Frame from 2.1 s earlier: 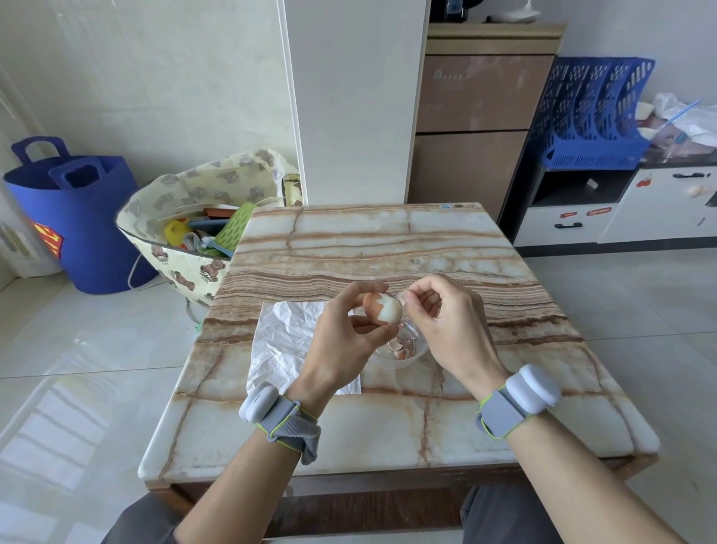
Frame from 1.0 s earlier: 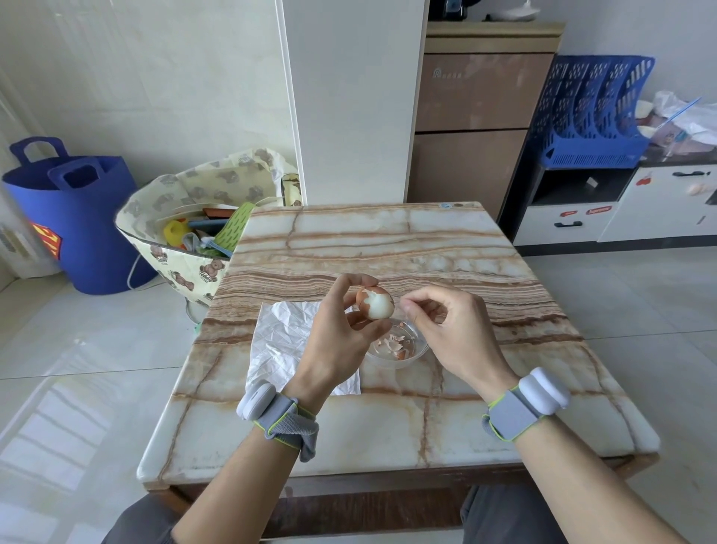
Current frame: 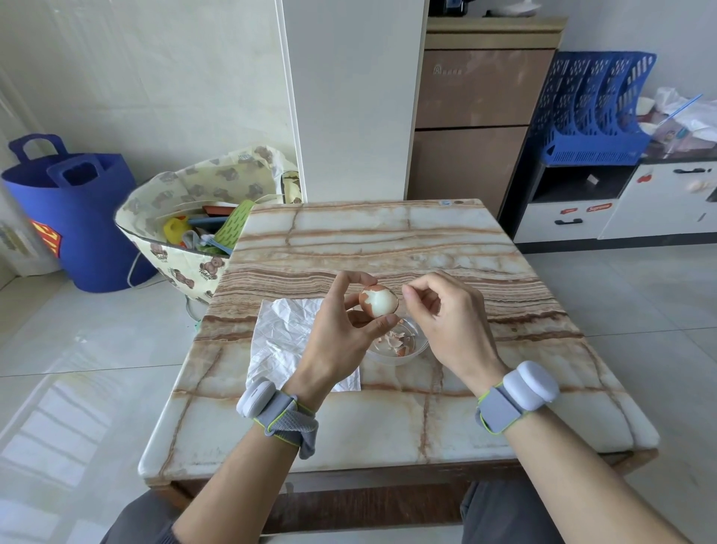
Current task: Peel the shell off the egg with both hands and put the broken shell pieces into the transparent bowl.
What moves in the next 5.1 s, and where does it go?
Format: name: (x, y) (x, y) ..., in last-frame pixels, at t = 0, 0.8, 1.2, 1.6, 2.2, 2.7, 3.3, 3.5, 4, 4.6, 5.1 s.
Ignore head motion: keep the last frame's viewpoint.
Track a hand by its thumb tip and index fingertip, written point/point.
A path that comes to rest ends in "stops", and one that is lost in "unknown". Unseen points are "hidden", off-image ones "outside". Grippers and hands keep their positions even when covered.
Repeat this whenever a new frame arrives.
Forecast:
right hand: (409, 289)/(413, 299) (411, 297)/(407, 307) (396, 291)/(396, 300) (403, 290)/(401, 299) (408, 293)/(409, 304) (403, 304)/(404, 313) (400, 306)/(405, 316) (406, 298)/(404, 308) (407, 301)/(404, 309) (402, 289)/(400, 302) (402, 296)/(402, 302)

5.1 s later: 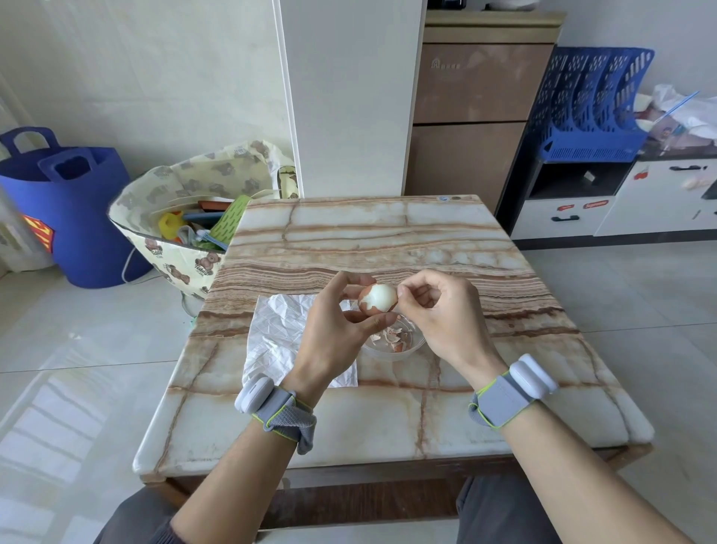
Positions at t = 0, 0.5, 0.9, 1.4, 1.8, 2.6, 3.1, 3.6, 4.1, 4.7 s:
left hand: (396, 317)/(373, 285) (391, 311)/(370, 283) (391, 309)/(370, 284) (391, 312)/(369, 284) (398, 311)/(363, 295) (391, 314)/(366, 287) (392, 314)/(370, 288) (395, 313)/(368, 287) (391, 317)/(375, 289) (381, 319)/(378, 288)
right hand: (399, 292)/(399, 298) (401, 298)/(400, 302) (403, 301)/(397, 294) (393, 310)/(400, 313) (385, 295)/(389, 298) (398, 297)/(400, 298) (388, 290)/(391, 293) (397, 288)/(394, 300) (405, 288)/(404, 298) (417, 279)/(414, 289)

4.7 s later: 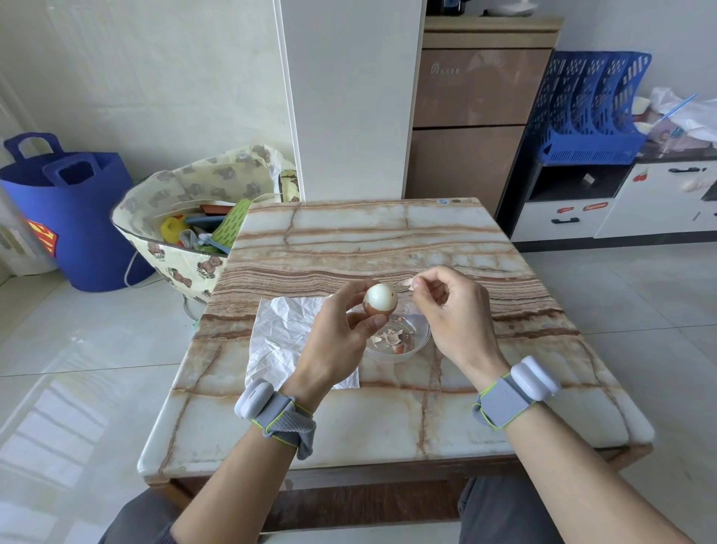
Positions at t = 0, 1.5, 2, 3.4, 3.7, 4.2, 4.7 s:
left hand: (382, 321)/(379, 291) (382, 315)/(374, 283) (381, 315)/(371, 283) (379, 321)/(375, 279) (385, 326)/(376, 280) (397, 318)/(379, 282) (393, 323)/(377, 291)
right hand: (417, 281)/(415, 291) (405, 302)/(396, 300) (402, 292)/(399, 302) (392, 287)/(388, 292) (390, 290)/(391, 300) (397, 294)/(400, 304) (401, 299)/(403, 310)

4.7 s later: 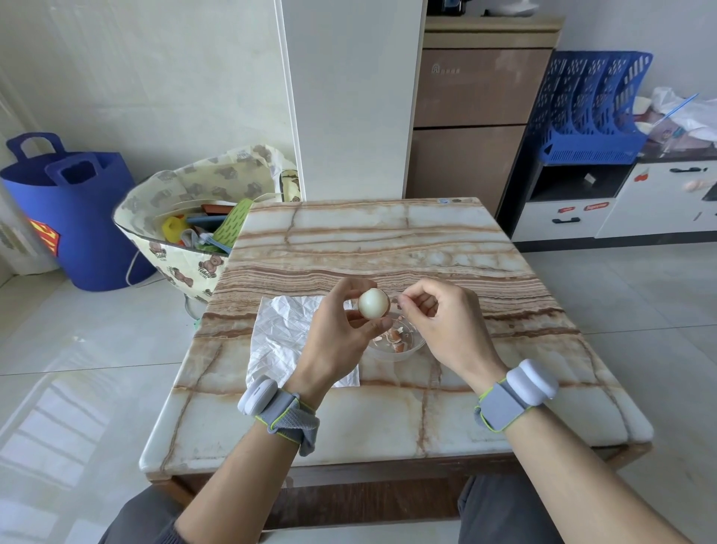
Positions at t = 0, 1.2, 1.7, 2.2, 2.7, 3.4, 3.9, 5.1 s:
left hand: (392, 321)/(377, 289) (399, 316)/(373, 299) (397, 319)/(375, 296) (385, 319)/(377, 287) (395, 321)/(383, 281) (400, 319)/(383, 289) (396, 320)/(385, 285) (386, 313)/(372, 263)

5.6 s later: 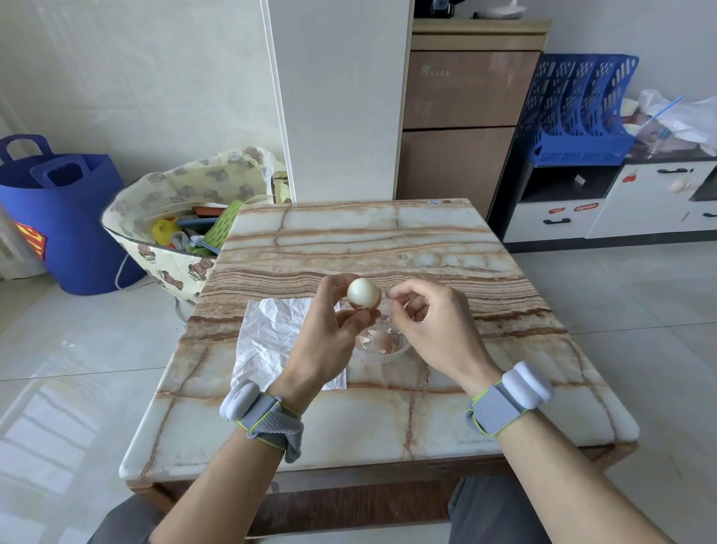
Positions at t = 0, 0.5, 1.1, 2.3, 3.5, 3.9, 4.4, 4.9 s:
left hand: (365, 314)/(360, 287) (380, 316)/(366, 282) (373, 317)/(369, 291) (374, 317)/(366, 278) (386, 321)/(375, 279) (383, 315)/(373, 275) (380, 316)/(366, 286) (389, 315)/(374, 284)
right hand: (395, 304)/(389, 300) (390, 304)/(379, 296) (383, 297)/(382, 295) (395, 296)/(390, 297) (388, 290)/(386, 293) (393, 285)/(390, 290) (394, 298)/(389, 298) (382, 294)/(383, 294)

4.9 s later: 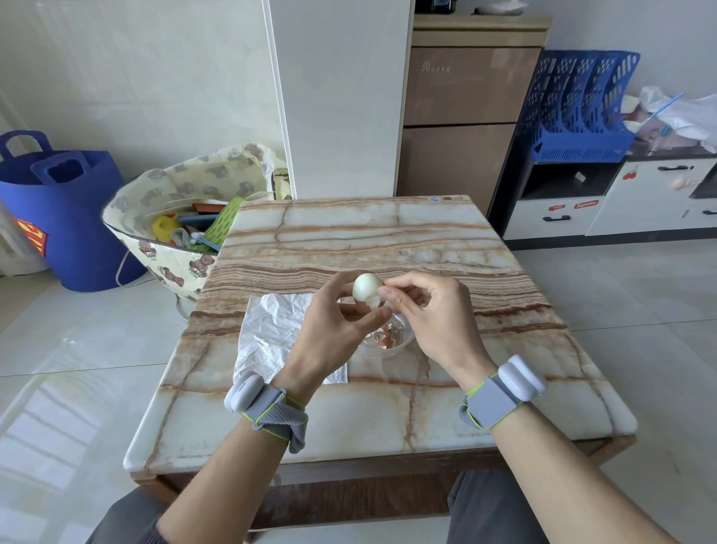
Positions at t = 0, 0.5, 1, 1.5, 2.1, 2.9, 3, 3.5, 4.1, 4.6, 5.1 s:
left hand: (390, 310)/(375, 279) (386, 308)/(367, 284) (378, 308)/(370, 284) (382, 303)/(373, 281) (387, 304)/(372, 284) (374, 302)/(370, 275) (375, 302)/(370, 275) (369, 305)/(361, 272) (374, 306)/(368, 279) (386, 302)/(375, 277) (384, 304)/(374, 278)
right hand: (383, 289)/(384, 289) (393, 284)/(391, 290) (396, 288)/(392, 293) (383, 287)/(384, 290) (389, 287)/(390, 296) (401, 281)/(402, 287) (400, 280)/(403, 287) (403, 279)/(403, 288) (392, 281)/(389, 288) (384, 280)/(382, 291) (388, 287)/(387, 297)

